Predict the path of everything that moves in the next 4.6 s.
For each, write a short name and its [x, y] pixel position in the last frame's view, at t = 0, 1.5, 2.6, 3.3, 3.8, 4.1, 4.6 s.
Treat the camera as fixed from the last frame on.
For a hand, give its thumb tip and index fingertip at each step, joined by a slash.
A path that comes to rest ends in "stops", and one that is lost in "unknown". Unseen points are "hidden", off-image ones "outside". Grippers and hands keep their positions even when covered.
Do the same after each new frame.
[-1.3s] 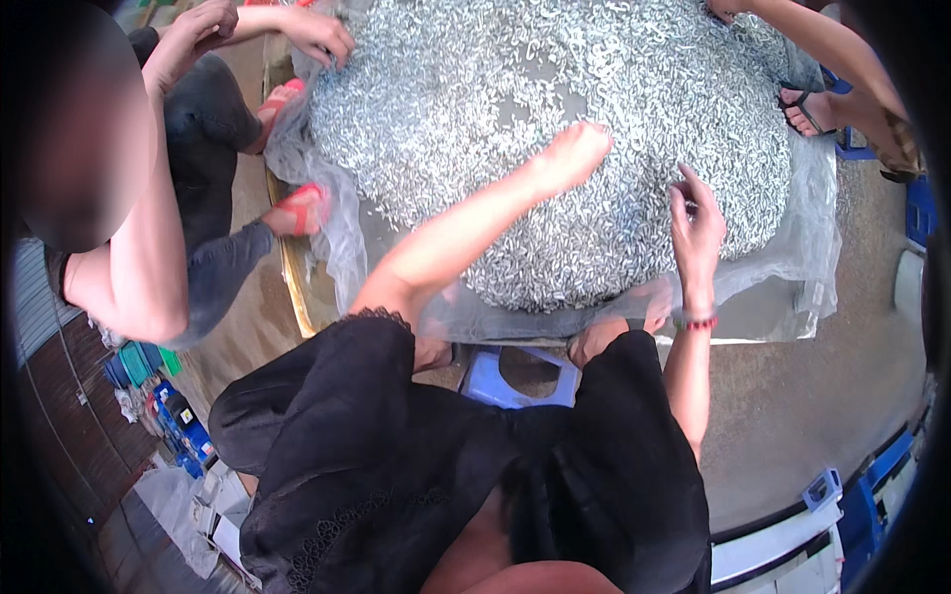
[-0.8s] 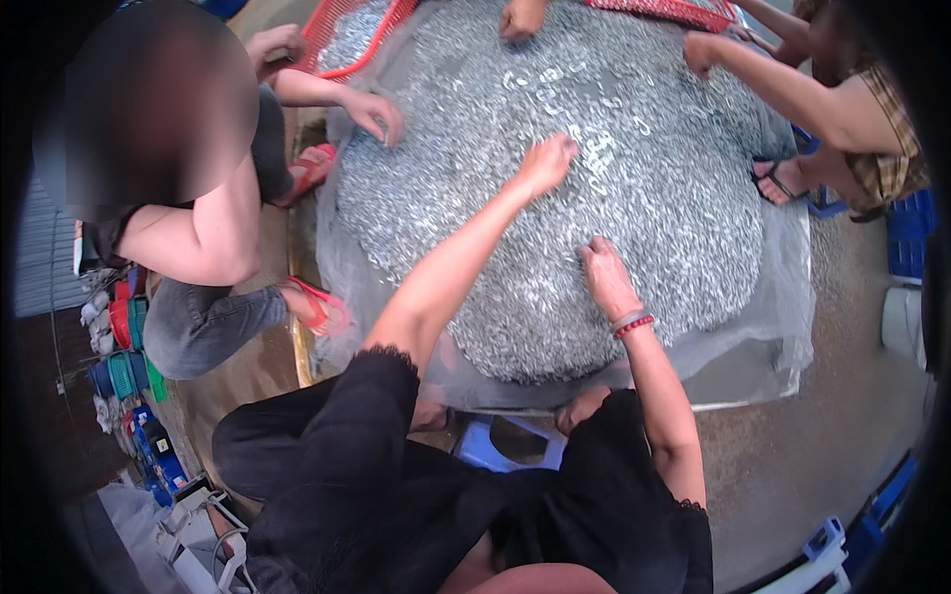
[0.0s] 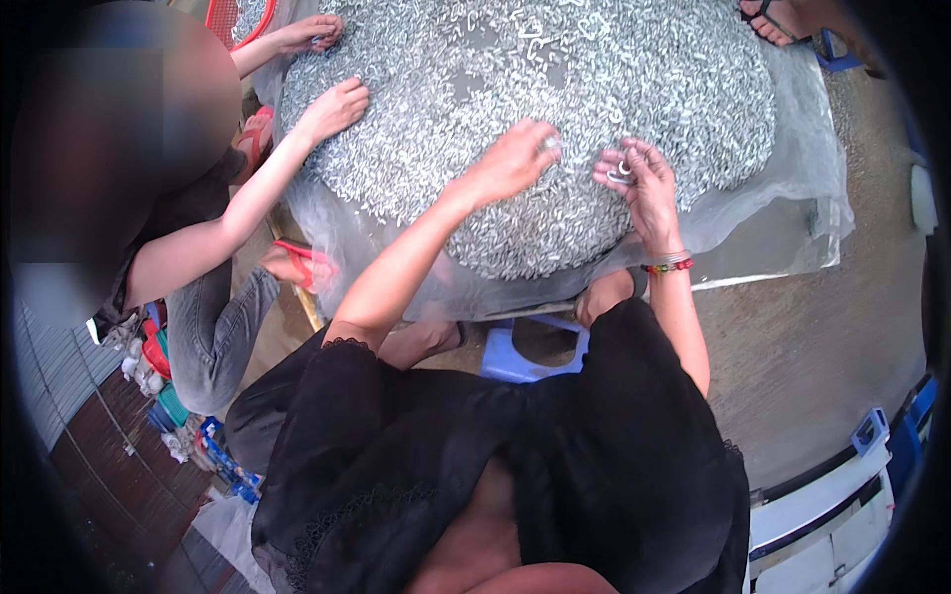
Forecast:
handful of small silver fish: [620, 171] [614, 141] [623, 175] [620, 184] [609, 159] [579, 134] [656, 163]
left hand: [559, 154]/[554, 136] [537, 136]/[523, 134] [533, 158]/[525, 154] [527, 153]/[525, 162] [538, 151]/[523, 150] [503, 128]/[512, 135] [556, 107]/[559, 98]
right hand: [630, 151]/[620, 139] [594, 133]/[604, 127] [608, 155]/[617, 167] [610, 158]/[612, 155] [594, 138]/[593, 128] [568, 139]/[577, 132] [664, 134]/[650, 129]

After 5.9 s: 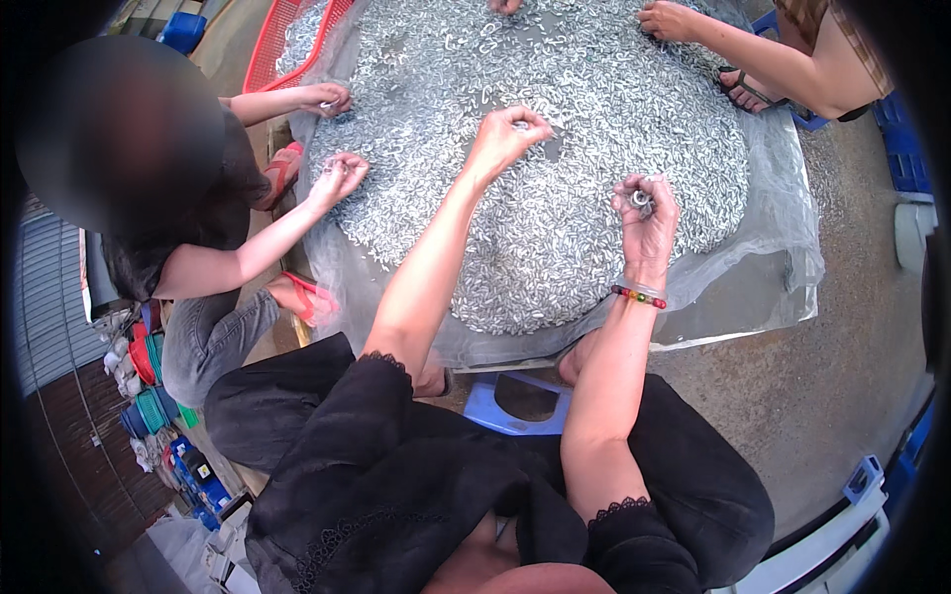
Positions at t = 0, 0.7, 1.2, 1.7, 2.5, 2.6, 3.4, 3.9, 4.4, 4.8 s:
handful of small silver fish: [640, 200] [564, 196] [569, 198] [537, 196] hidden hidden hidden hidden hidden hidden
left hand: [548, 136]/[541, 132] [517, 182]/[519, 178] [528, 201]/[520, 193] [489, 184]/[510, 176] [428, 54]/[435, 51] [498, 85]/[500, 71] [535, 173]/[540, 174] [498, 182]/[506, 170] [499, 204]/[493, 200] [459, 182]/[463, 172]
right hand: [649, 174]/[645, 182] [553, 183]/[552, 167] [559, 175]/[566, 165] [541, 179]/[530, 179] [634, 166]/[641, 148] [642, 171]/[652, 154] [552, 185]/[549, 173] [564, 209]/[562, 196] [542, 210]/[550, 203] [579, 191]/[588, 181]

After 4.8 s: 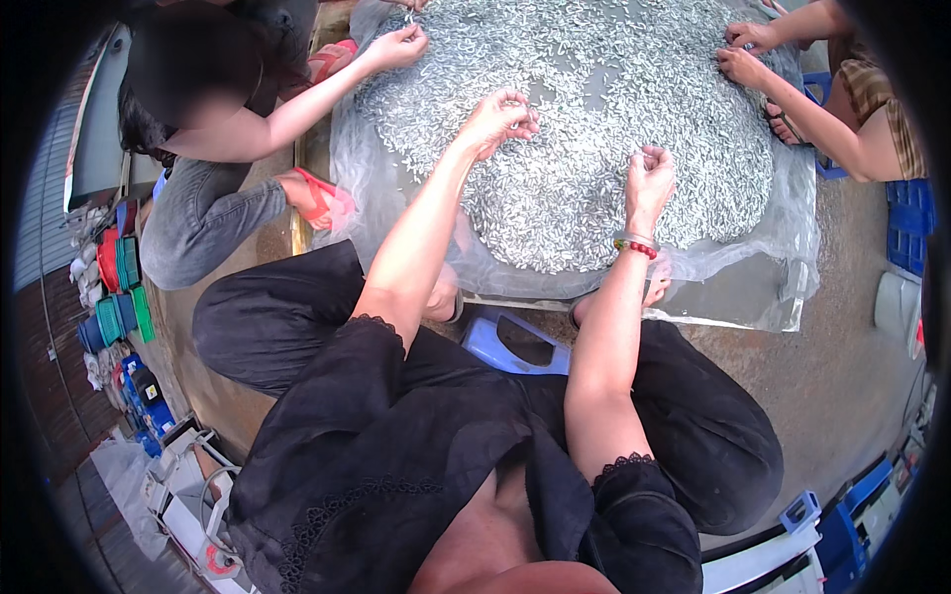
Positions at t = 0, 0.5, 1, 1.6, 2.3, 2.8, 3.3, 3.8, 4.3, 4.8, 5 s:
handful of small silver fish: [648, 159] [626, 181] [623, 173] [644, 180] [658, 187] [664, 197] [661, 191] [649, 190] [638, 189] [628, 188] [637, 189]
left hand: [528, 113]/[531, 106] [537, 128]/[530, 127] [579, 94]/[586, 80] [535, 112]/[533, 103] [640, 70]/[661, 43] [601, 146]/[603, 139] [569, 132]/[571, 139] [540, 143]/[550, 141] [533, 155]/[534, 147] [586, 146]/[583, 137] [644, 182]/[630, 175]
right hand: [636, 154]/[644, 149] [648, 172]/[639, 155] [644, 162]/[630, 141] [665, 171]/[651, 150] [678, 178]/[662, 165] [685, 187]/[676, 173] [686, 170]/[673, 169] [595, 161]/[597, 151] [591, 155]/[599, 156] [646, 171]/[638, 172] [656, 171]/[645, 171]

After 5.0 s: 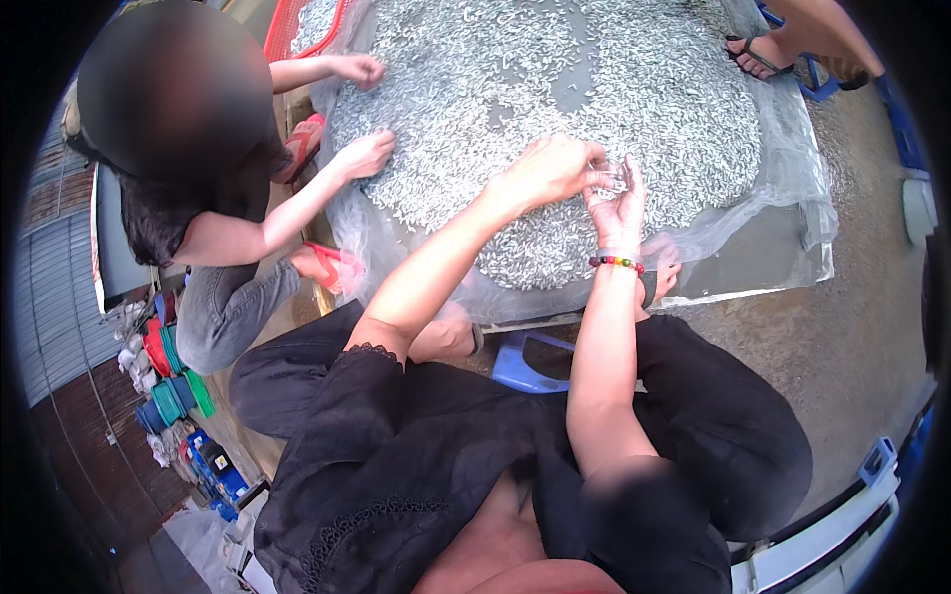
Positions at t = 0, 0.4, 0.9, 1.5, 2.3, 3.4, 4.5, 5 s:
handful of small silver fish: [612, 183] [646, 188] [655, 196] [638, 184] [632, 190] [665, 204] [564, 175] hidden
left hand: [608, 176]/[595, 173] [560, 118]/[555, 113] [554, 114]/[547, 109] [625, 161]/[626, 140] [590, 190]/[586, 171] [444, 195]/[443, 188] [390, 337]/[387, 334] [391, 267]/[392, 254]
right hand: [625, 158]/[616, 162] [673, 170]/[654, 169] [674, 169]/[667, 187] [661, 170]/[639, 154] [660, 175]/[642, 165] [682, 192]/[671, 194] [579, 157]/[562, 151] outside

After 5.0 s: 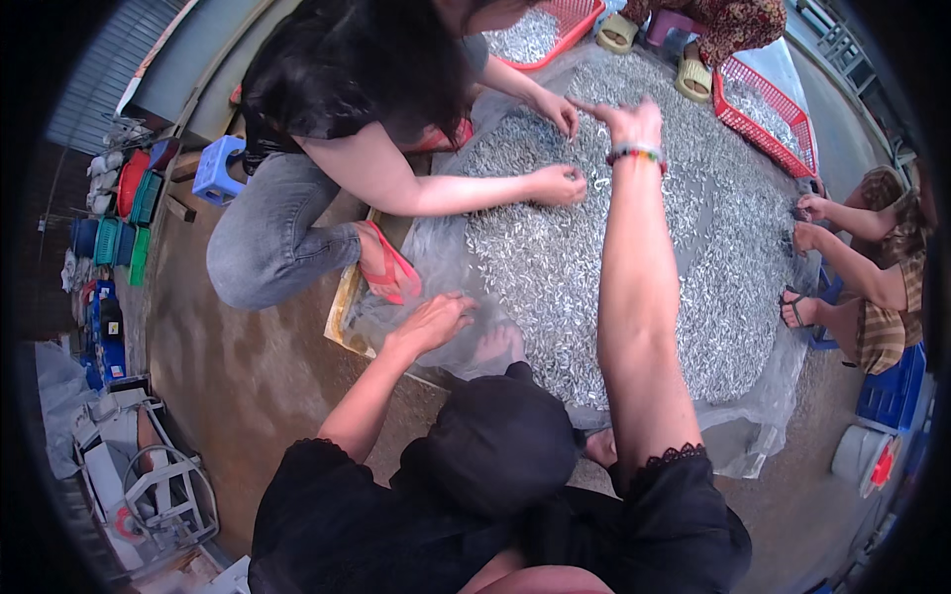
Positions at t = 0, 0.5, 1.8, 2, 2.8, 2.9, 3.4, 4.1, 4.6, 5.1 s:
handful of small silver fish: hidden hidden [622, 308] [622, 322] [655, 333] [653, 335] [620, 343] [637, 341] [616, 342] [612, 343]
left hand: [472, 321]/[475, 309] [595, 207]/[602, 195] [576, 272]/[574, 260] [572, 274]/[569, 264] [602, 316]/[597, 302] [601, 317]/[595, 304] [598, 296]/[591, 298] [612, 267]/[615, 274] [610, 294]/[606, 282] [605, 284]/[594, 289]
right hand: [645, 109]/[621, 108] [706, 211]/[706, 208] [630, 306]/[627, 309] [630, 320]/[625, 323] [651, 332]/[658, 313] [651, 335]/[657, 315] [611, 344]/[615, 338] [646, 325]/[639, 321] [611, 343]/[620, 336] [603, 343]/[613, 339]

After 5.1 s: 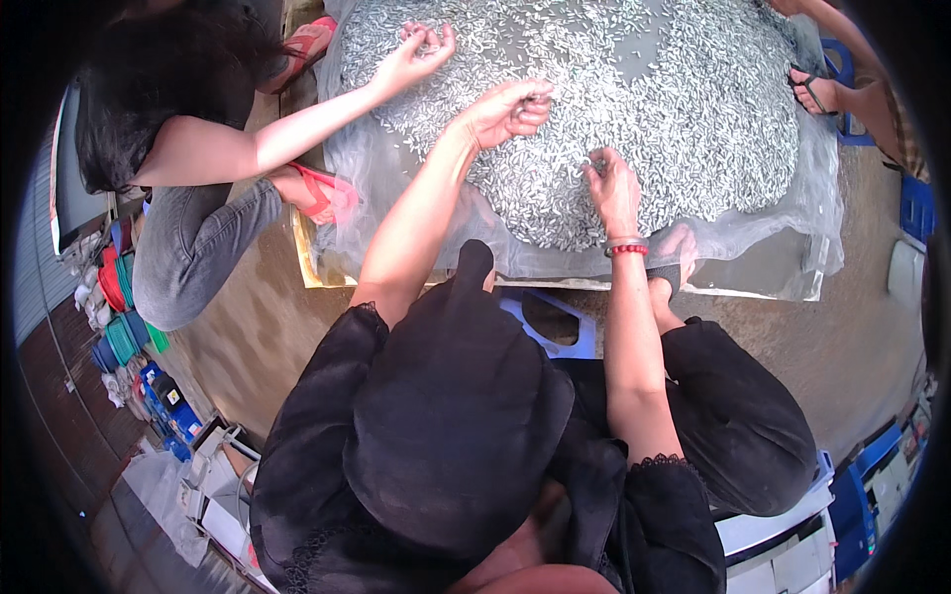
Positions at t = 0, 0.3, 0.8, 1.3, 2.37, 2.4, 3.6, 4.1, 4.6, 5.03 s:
handful of small silver fish: [600, 163] [606, 171] [611, 174] [617, 177] hidden hidden [617, 131] [632, 140] [593, 146] [594, 155]
left hand: [552, 93]/[542, 104] [541, 119]/[543, 124] [559, 136]/[549, 136] [538, 104]/[540, 120] [549, 161]/[543, 147] [550, 161]/[543, 148] [503, 75]/[501, 63] [512, 112]/[517, 103] [549, 111]/[549, 98] [584, 125]/[583, 118]
right hand: [588, 167]/[600, 158] [616, 160]/[615, 160] [565, 185]/[580, 181] [623, 154]/[610, 153] [567, 89]/[576, 83] [569, 88]/[577, 82] [631, 111]/[604, 101] [646, 120]/[629, 107] [612, 133]/[595, 121] [622, 132]/[595, 122]

